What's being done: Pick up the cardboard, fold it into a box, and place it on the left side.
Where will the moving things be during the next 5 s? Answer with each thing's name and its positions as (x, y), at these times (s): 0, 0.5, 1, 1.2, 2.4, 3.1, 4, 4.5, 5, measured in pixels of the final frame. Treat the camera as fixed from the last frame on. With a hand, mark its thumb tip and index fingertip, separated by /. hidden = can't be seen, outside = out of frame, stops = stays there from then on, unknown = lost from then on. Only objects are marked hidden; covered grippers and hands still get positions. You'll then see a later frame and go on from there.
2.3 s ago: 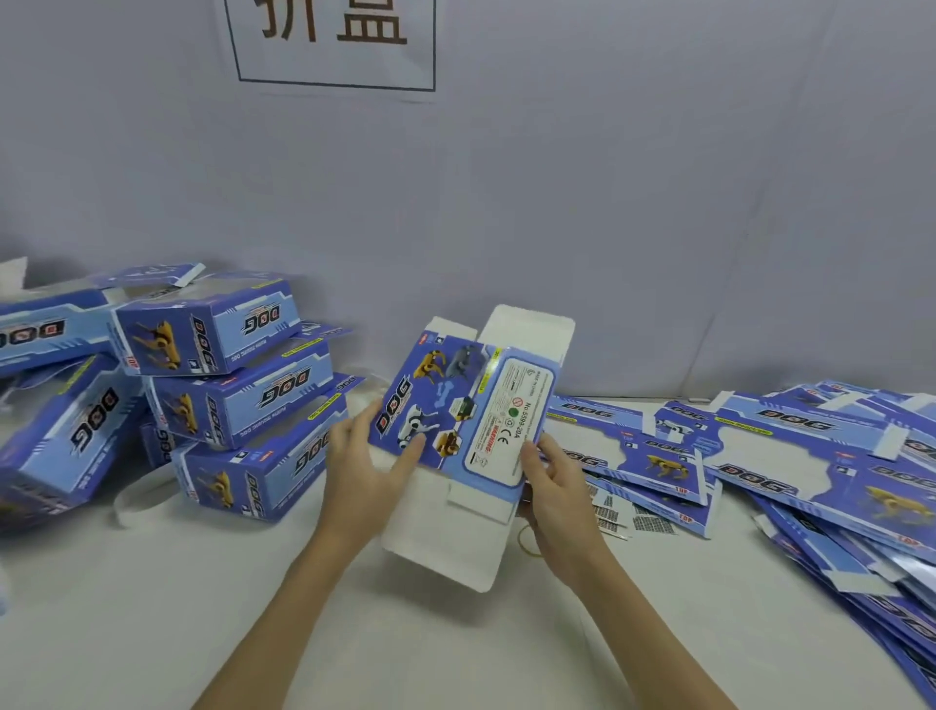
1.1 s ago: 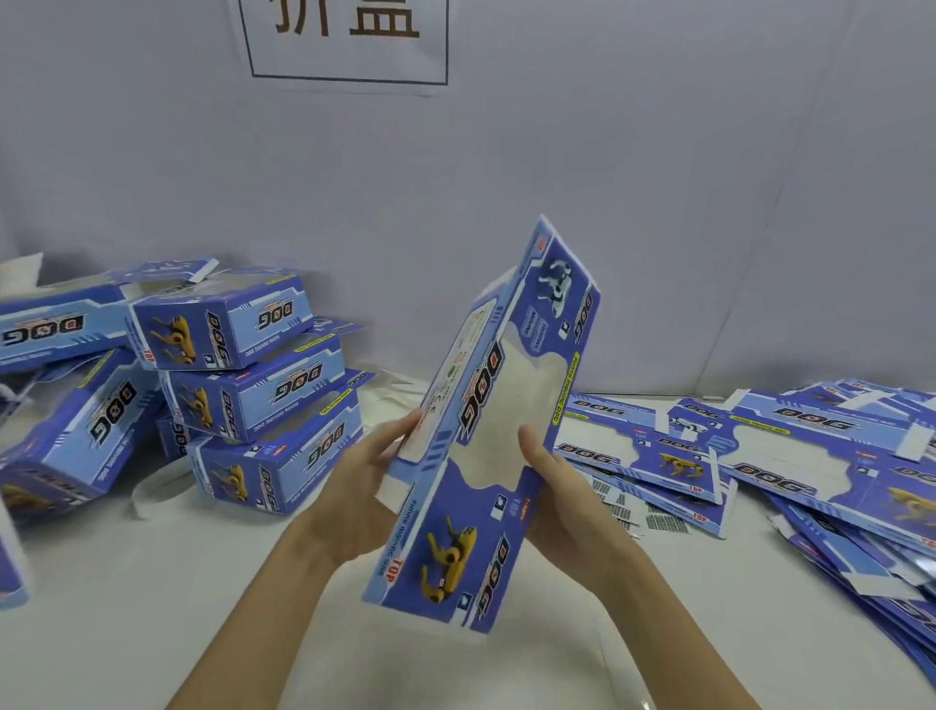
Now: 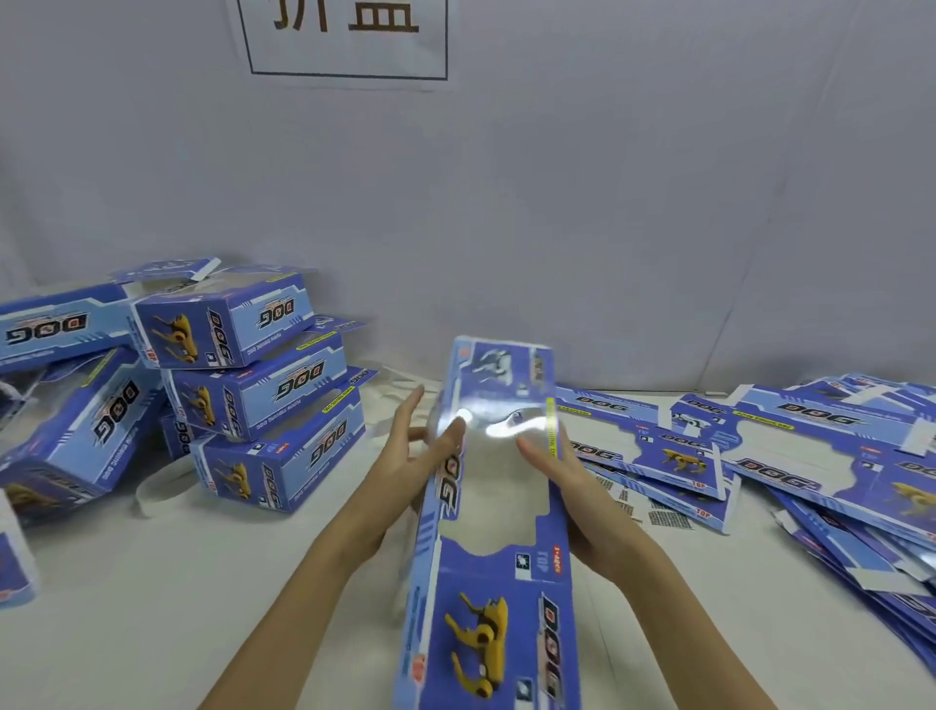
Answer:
blue DOG toy cardboard box: (494, 498) (466, 499) (521, 479) (519, 479) (490, 454) (474, 509) (524, 373) (490, 425) (434, 451)
left hand: (461, 415)/(436, 384) (419, 407)/(441, 403) (488, 447)/(480, 387) (480, 453)/(478, 396) (432, 416)/(440, 438) (440, 413)/(452, 417) (500, 436)/(457, 354) (498, 515)/(479, 418) (471, 482)/(496, 437)
right hand: (510, 436)/(515, 413) (526, 431)/(527, 427) (554, 444)/(539, 447) (550, 436)/(562, 430) (542, 421)/(534, 410) (517, 438)/(517, 427) (580, 392)/(576, 365) (577, 406)/(626, 365) (546, 435)/(577, 399)

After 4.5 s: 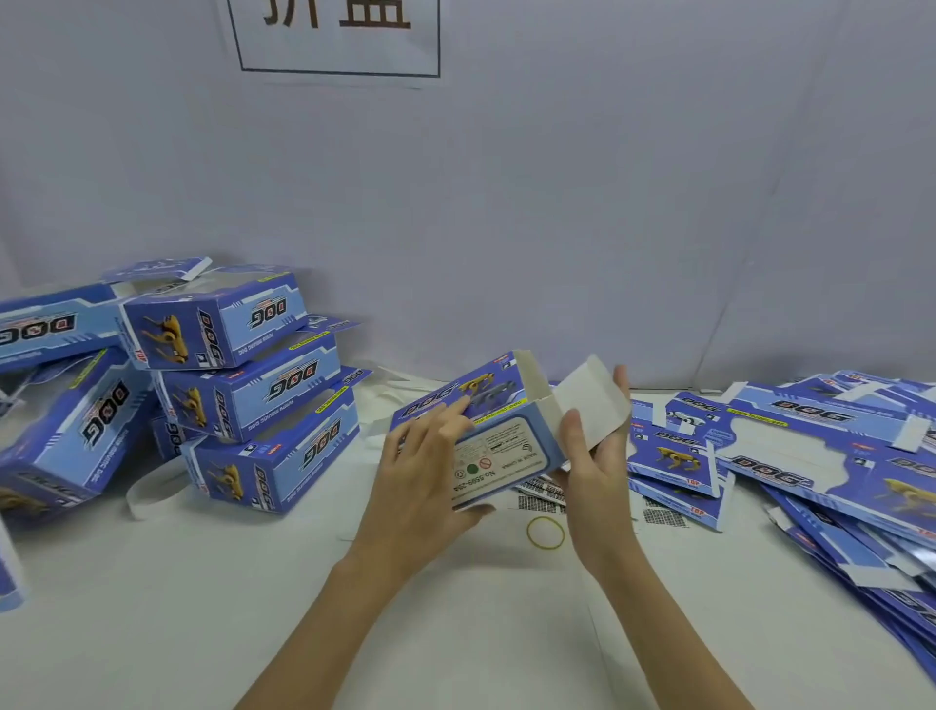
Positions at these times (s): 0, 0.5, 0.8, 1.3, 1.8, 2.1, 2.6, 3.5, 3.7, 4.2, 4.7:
blue DOG toy cardboard box: (483, 425) (427, 452) (431, 459) (442, 470) (453, 468) (454, 468) (458, 472) (451, 441) (454, 438) (450, 442) (449, 448)
left hand: (492, 515)/(472, 418) (465, 482)/(489, 437) (488, 496)/(499, 457) (505, 525)/(518, 466) (513, 522)/(536, 457) (514, 517)/(544, 463) (517, 515)/(546, 462) (514, 485)/(553, 461) (514, 486)/(553, 461) (511, 487)/(552, 462) (508, 497)/(535, 448)
right hand: (570, 405)/(618, 364) (539, 435)/(570, 398) (548, 415)/(570, 369) (514, 432)/(506, 390) (545, 431)/(544, 398) (550, 430)/(549, 399) (552, 421)/(546, 395) (554, 413)/(549, 371) (554, 414)/(548, 372) (560, 413)/(550, 381) (552, 412)/(549, 389)

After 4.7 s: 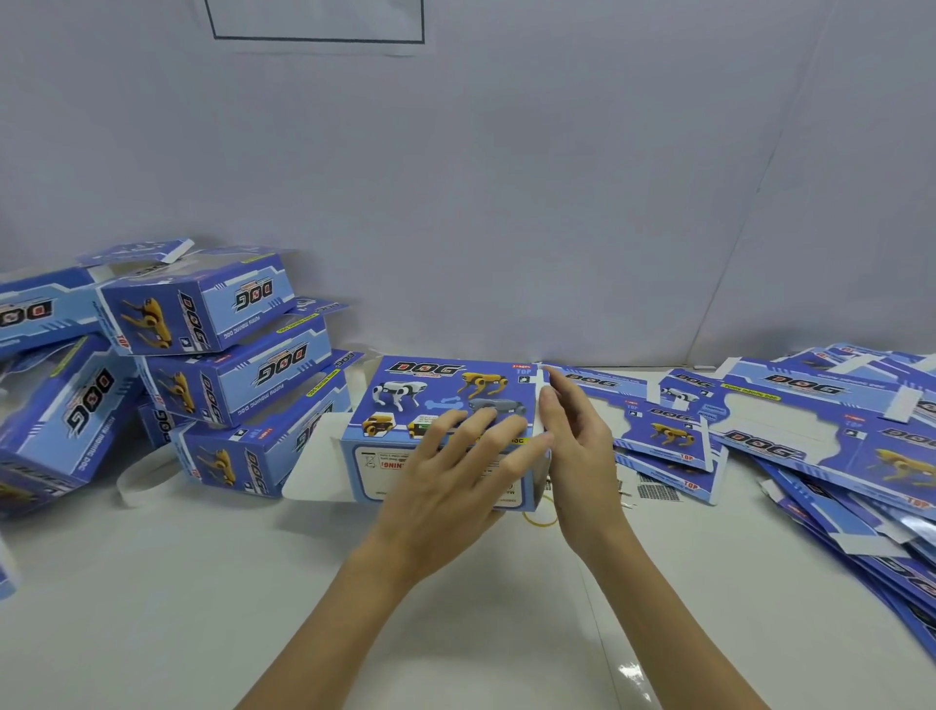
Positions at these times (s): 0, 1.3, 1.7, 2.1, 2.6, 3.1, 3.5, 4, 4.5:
blue DOG toy cardboard box: (443, 427) (430, 440) (426, 441) (431, 440) (431, 442) (429, 444) (435, 432) (412, 432) (461, 485)
left hand: (504, 476)/(530, 426) (511, 510)/(477, 372) (514, 496)/(486, 373) (528, 493)/(485, 371) (525, 496)/(485, 377) (520, 491)/(485, 380) (511, 499)/(483, 383) (371, 395)/(356, 349) (436, 417)/(435, 390)
right hand: (547, 389)/(544, 367) (508, 409)/(505, 368) (507, 407)/(517, 353) (516, 404)/(521, 357) (516, 414)/(516, 362) (489, 422)/(506, 357) (487, 428)/(522, 363) (466, 442)/(470, 442) (494, 416)/(512, 393)

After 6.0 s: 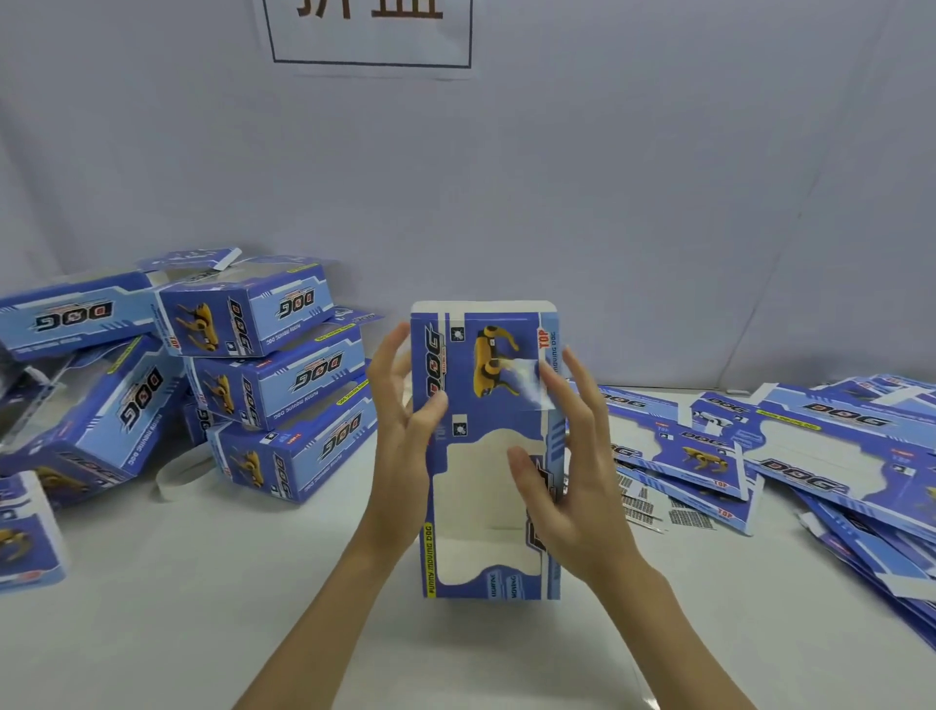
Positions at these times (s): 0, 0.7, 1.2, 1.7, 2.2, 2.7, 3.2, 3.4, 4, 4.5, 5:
blue DOG toy cardboard box: (487, 451) (508, 451) (482, 488) (488, 329) hidden hidden hidden hidden hidden hidden hidden
blue DOG toy cardboard box: (658, 447) (658, 447) (658, 447) (658, 447) (658, 447) (557, 428) (558, 413) (529, 343) (533, 444) (552, 434) (539, 417)
left hand: (439, 384)/(409, 327) (500, 409)/(446, 339) (463, 398)/(460, 366) (335, 384)/(403, 396) (401, 396)/(394, 370) (424, 433)/(441, 449) (436, 434)/(451, 449) (454, 409)/(437, 399) (488, 454)/(442, 390) (540, 462)/(490, 397) (505, 435)/(505, 413)
right hand: (515, 438)/(542, 364) (506, 443)/(548, 384) (535, 431)/(551, 375) (532, 362)/(541, 354) (314, 388)/(305, 373) (585, 475)/(574, 428) (581, 452)/(576, 432) (608, 386)/(601, 373) (574, 431)/(561, 419) (560, 429)/(559, 410) (570, 412)/(537, 411)

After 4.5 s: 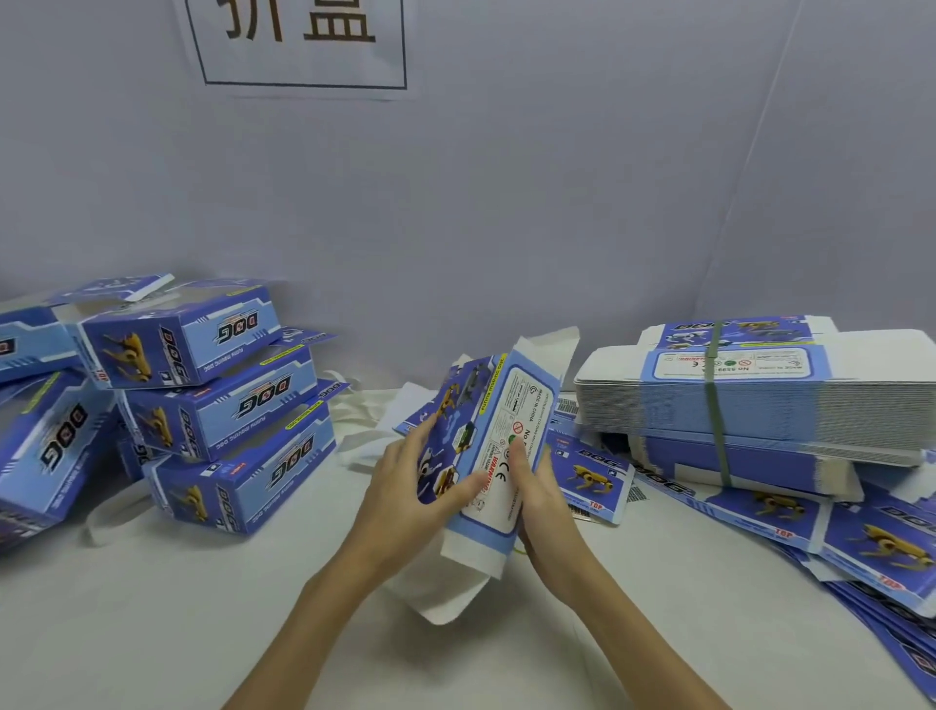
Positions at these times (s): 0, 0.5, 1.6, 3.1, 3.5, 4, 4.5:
blue DOG toy cardboard box: (490, 447) (476, 430) (471, 499) (394, 447) (430, 436) stops
left hand: (487, 474)/(439, 412) (452, 450)/(455, 427) (442, 433)/(430, 409) (347, 410)/(376, 408) (388, 422)/(382, 377) (424, 488)/(401, 420) (424, 474)/(406, 415)
right hand: (506, 439)/(507, 420) (511, 423)/(487, 422) (492, 435)/(510, 409) (477, 457)/(458, 430) (487, 471)/(496, 442) (477, 478)/(492, 451) (503, 442)/(489, 410)

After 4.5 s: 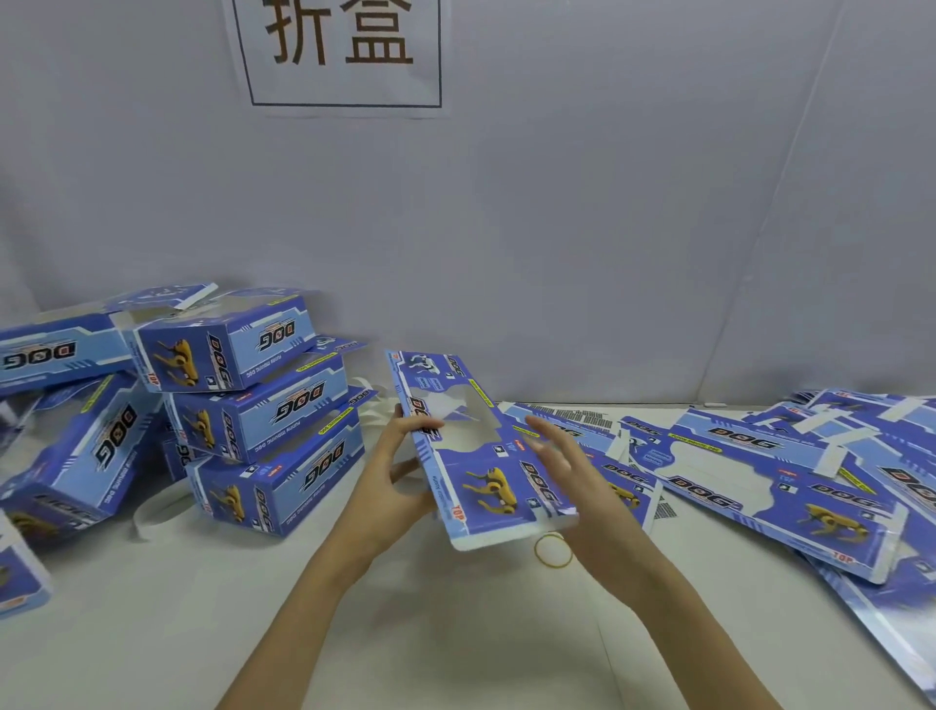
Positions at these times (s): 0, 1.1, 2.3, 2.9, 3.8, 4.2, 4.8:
blue DOG toy cardboard box: (471, 449) (502, 424) (458, 444) (488, 442) (485, 435) (487, 435) (491, 427)
left hand: (454, 483)/(437, 424) (452, 454)/(459, 438) (406, 427)/(446, 427) (463, 437)/(470, 409) (454, 457)/(449, 408) (447, 442)/(464, 420) (468, 453)/(468, 424)
right hand: (534, 454)/(520, 421) (509, 466)/(567, 417) (524, 459)/(508, 431) (539, 451)/(538, 429) (520, 460)/(534, 421) (534, 451)/(540, 422) (534, 457)/(548, 408)

